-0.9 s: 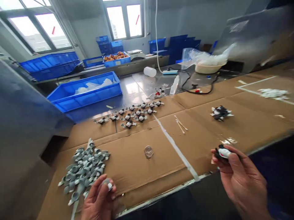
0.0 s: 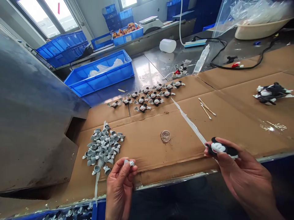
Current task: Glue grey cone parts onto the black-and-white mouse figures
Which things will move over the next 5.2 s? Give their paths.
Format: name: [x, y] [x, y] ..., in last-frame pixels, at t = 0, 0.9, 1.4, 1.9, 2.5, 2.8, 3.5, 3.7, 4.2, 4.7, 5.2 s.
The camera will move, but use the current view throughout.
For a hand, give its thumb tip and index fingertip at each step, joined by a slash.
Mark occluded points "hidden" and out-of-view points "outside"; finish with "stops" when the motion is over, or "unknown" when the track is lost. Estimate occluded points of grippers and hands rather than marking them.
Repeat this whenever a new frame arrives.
black-and-white mouse figure: [221, 149] [208, 148] [199, 140] [191, 130] [177, 128] [175, 129] [172, 130] [171, 130] [175, 128] [184, 123] [180, 128]
grey cone part with white glove: [130, 163] [138, 163] [142, 163] [142, 163] [143, 164] [141, 163] stops
left hand: [131, 162]/[127, 158] [142, 163]/[137, 157] [144, 163]/[137, 156] unknown
right hand: [217, 149]/[218, 139] [207, 152]/[205, 141] [197, 143]/[196, 133] [186, 133]/[188, 125] [175, 132]/[175, 126] [173, 133]/[175, 130] [171, 133]/[171, 132] [170, 134]/[170, 132] [173, 131]/[175, 129] [183, 124]/[184, 123] [177, 131]/[180, 128]

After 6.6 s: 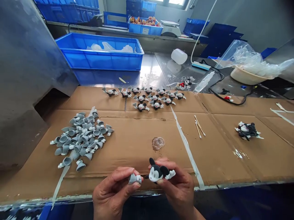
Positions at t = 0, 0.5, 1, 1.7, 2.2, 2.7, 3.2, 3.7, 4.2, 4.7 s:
black-and-white mouse figure: [158, 172] [155, 172] [154, 172] [153, 173] [153, 172] [152, 173] [153, 176] stops
left hand: [140, 182]/[131, 172] [140, 182]/[134, 173] [139, 182]/[134, 175] [139, 183]/[135, 175] [139, 184]/[137, 176] stops
right hand: [158, 177]/[158, 166] [156, 178]/[153, 165] [154, 178]/[152, 165] [154, 180]/[151, 166] [153, 179]/[151, 166] [152, 180]/[151, 167] [154, 181]/[151, 170] stops

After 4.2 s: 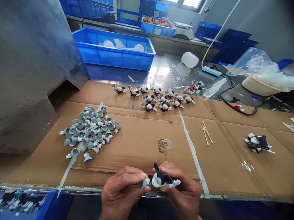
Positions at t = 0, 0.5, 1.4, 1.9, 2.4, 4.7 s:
black-and-white mouse figure: [162, 178] [162, 179] [164, 186] [167, 217] [169, 217] [139, 188]
grey cone part with white glove: [145, 183] [145, 183] [143, 187] [140, 193] hidden [121, 181]
left hand: [148, 188]/[148, 178] [148, 188]/[146, 177] [146, 192]/[146, 181] [147, 214]/[129, 173] unknown
right hand: [162, 184]/[160, 172] [163, 185]/[160, 172] [163, 194]/[164, 178] outside outside [140, 192]/[133, 174]

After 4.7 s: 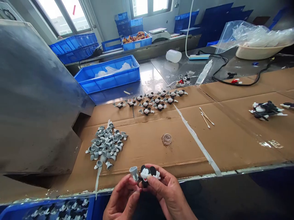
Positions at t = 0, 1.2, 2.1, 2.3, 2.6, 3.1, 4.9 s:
black-and-white mouse figure: [148, 175] [144, 178] [141, 172] [138, 173] [133, 174] [125, 187] outside
grey cone part with white glove: [134, 172] [133, 185] [128, 164] [125, 166] [122, 164] [112, 177] outside
left hand: [137, 189]/[127, 176] [133, 187]/[124, 178] [134, 182]/[128, 174] [130, 179]/[125, 173] [126, 182]/[123, 176] [119, 192]/[120, 182] outside
right hand: [147, 175]/[143, 167] [140, 191]/[144, 176] [137, 175]/[139, 169] [134, 178]/[137, 173] [129, 182]/[132, 178] [126, 196]/[128, 199] [131, 179]/[133, 178]

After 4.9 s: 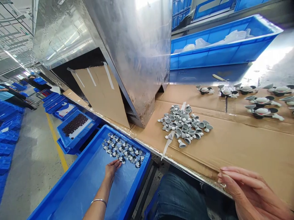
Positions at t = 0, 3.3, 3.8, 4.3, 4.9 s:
grey cone part with white glove: hidden hidden hidden [245, 169] [248, 176]

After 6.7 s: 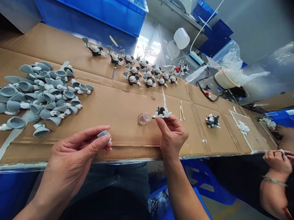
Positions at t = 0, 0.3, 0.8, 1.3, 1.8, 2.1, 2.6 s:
black-and-white mouse figure: [162, 114] [159, 114] [157, 114] [158, 114] [173, 115] [175, 135] [160, 145]
grey cone part with white glove: [105, 136] [105, 136] [105, 136] [104, 136] [104, 137] [116, 143] [123, 144]
left hand: [115, 122]/[107, 117] [111, 135]/[105, 127] [112, 135]/[108, 127] [109, 136]/[107, 128] [112, 136]/[107, 129] [123, 144]/[115, 134] [128, 142]/[122, 133]
right hand: [156, 118]/[160, 114] [154, 118]/[158, 113] [153, 118]/[156, 112] [153, 117]/[157, 111] [168, 118]/[171, 113] [177, 137]/[172, 132] [160, 149]/[160, 139]

